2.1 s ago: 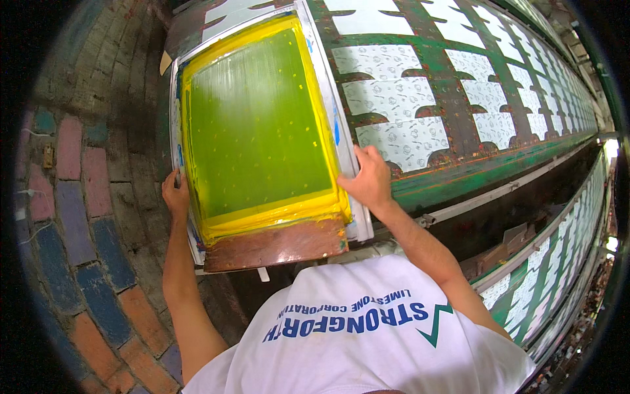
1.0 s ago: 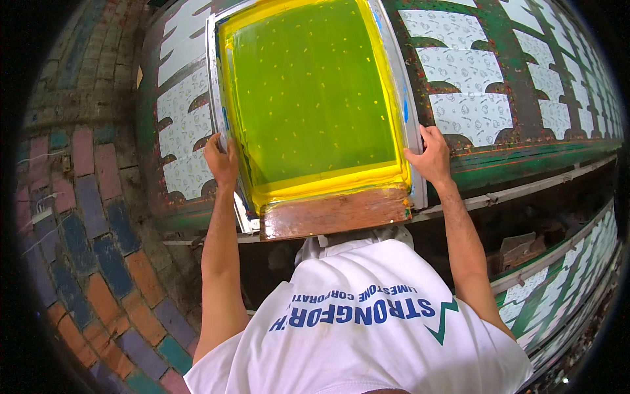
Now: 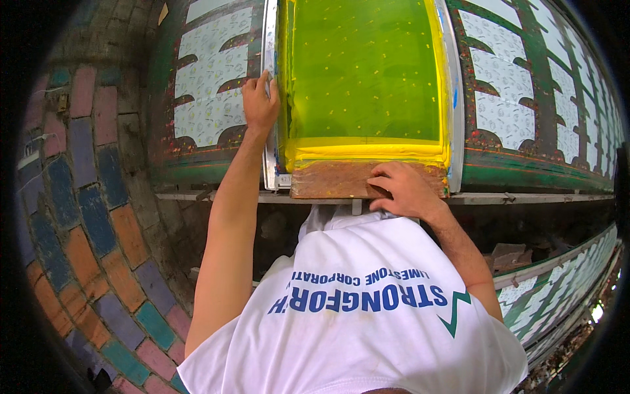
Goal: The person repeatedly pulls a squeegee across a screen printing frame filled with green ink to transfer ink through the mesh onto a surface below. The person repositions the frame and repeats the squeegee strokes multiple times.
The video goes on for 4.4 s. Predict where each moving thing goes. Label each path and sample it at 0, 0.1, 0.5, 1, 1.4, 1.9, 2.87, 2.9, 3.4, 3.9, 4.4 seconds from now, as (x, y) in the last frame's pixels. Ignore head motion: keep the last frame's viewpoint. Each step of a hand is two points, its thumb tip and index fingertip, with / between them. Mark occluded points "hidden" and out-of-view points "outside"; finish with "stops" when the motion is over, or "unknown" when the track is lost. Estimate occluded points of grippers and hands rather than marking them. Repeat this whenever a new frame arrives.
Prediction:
wooden squeegee: (366, 181) (367, 181) (371, 166) (369, 159) (367, 99) (362, 0) (363, 10) (364, 16) (374, 153) (373, 162) (363, 182)
left hand: (274, 82)/(267, 71) (274, 82)/(268, 71) (276, 80)/(272, 69) (279, 80)/(275, 69) (278, 88)/(275, 70) (268, 99)/(269, 76) (267, 94)/(269, 77) (267, 94)/(269, 77) (272, 85)/(272, 69) (281, 79)/(272, 68) (275, 82)/(265, 71)
right hand: (384, 191)/(379, 176) (382, 195)/(372, 178) (389, 176)/(376, 157) (391, 165)/(378, 147) (384, 111)/(372, 94) (365, 3)/outside (368, 7)/(367, 4) (369, 15)/(368, 12) (383, 152)/(374, 142) (387, 166)/(376, 153) (380, 198)/(372, 171)

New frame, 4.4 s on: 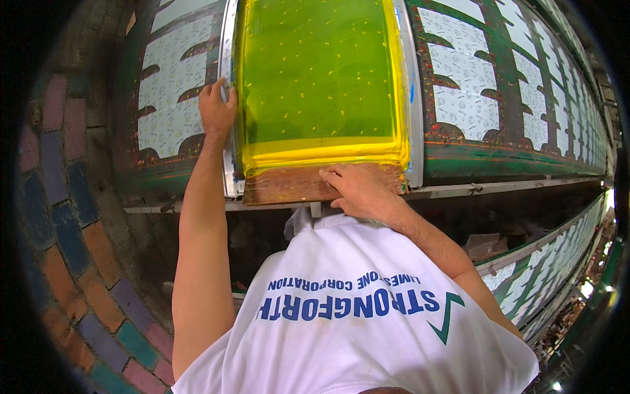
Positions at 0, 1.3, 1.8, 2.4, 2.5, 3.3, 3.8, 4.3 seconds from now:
aluminum screen printing frame with green mesh: (319, 73) (320, 68) (393, 55) (458, 71) (459, 76) (457, 84) stops
left hand: (232, 89)/(222, 78) (227, 95)/(217, 84) (283, 69)/(276, 56) (378, 76)/(373, 62) (380, 78)/(375, 64) (378, 81)/(372, 68) (377, 80)/(373, 67) (369, 74)/(356, 63)
right hand: (337, 197)/(328, 171) (408, 130)/(420, 112) (465, 122)/(475, 107) (500, 136)/(504, 125) (500, 138)/(504, 126) (497, 137)/(501, 125) (495, 136)/(500, 125) (495, 130)/(500, 122)

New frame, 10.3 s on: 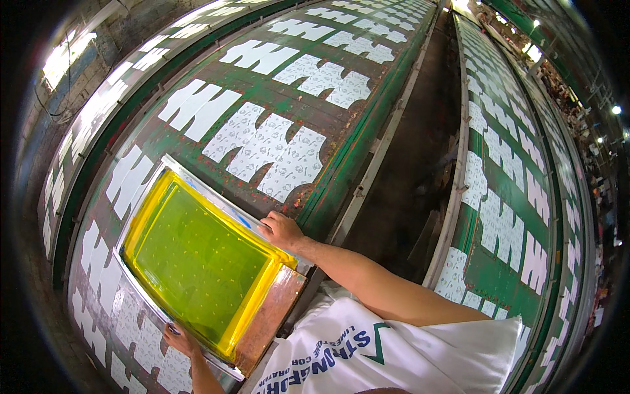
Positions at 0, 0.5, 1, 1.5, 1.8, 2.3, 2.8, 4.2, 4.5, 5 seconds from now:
right hand: (260, 228)/(263, 222) (261, 227)/(264, 224) (260, 226)/(264, 224) (260, 226)/(265, 224) (261, 225)/(265, 224) (261, 225)/(266, 225) (261, 225)/(267, 227) (264, 227)/(272, 228) (268, 224)/(272, 223) (273, 239)/(282, 238)

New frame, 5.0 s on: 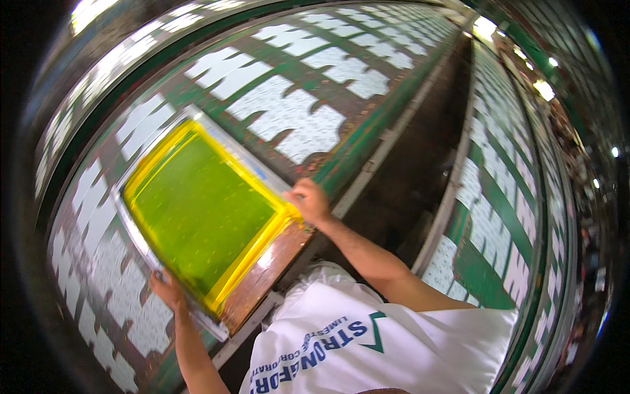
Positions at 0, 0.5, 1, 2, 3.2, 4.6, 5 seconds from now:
wooden squeegee: (266, 276) (262, 276) (261, 276) (256, 275) (241, 263) (260, 270) (259, 269)
right hand: (285, 194)/(293, 195) (262, 289)/(259, 279) (283, 282)/(273, 278) (274, 274)/(267, 274) (257, 259)/(247, 257) (276, 258)/(265, 258) (272, 259)/(258, 259)

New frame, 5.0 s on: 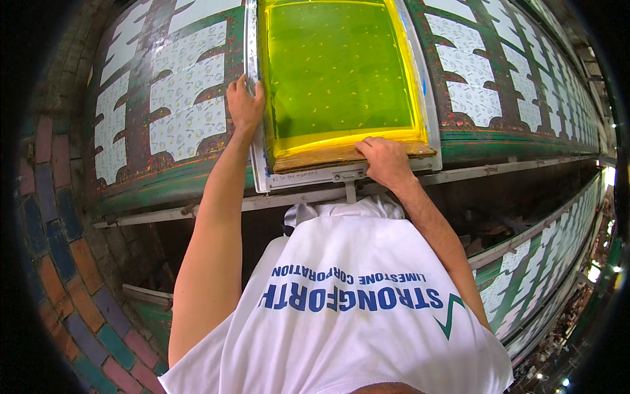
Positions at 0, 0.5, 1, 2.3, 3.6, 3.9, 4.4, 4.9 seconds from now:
wooden squeegee: (352, 157) (360, 153) (357, 149) outside (356, 140) (356, 161) (352, 172) (351, 171)
left hand: (259, 82)/(243, 75) (263, 83)/(251, 75) (265, 86)/(258, 75) (255, 95)/(250, 84) (262, 84)/(256, 75) (261, 84)/(252, 76) (246, 90)/(237, 82) (240, 90)/(232, 83)
right hand: (372, 160)/(361, 149) (378, 155)/(362, 143) (373, 153)/(359, 137) outside (372, 143)/(356, 132) (368, 167)/(355, 153) (371, 182)/(362, 159) (407, 127)/(418, 113)

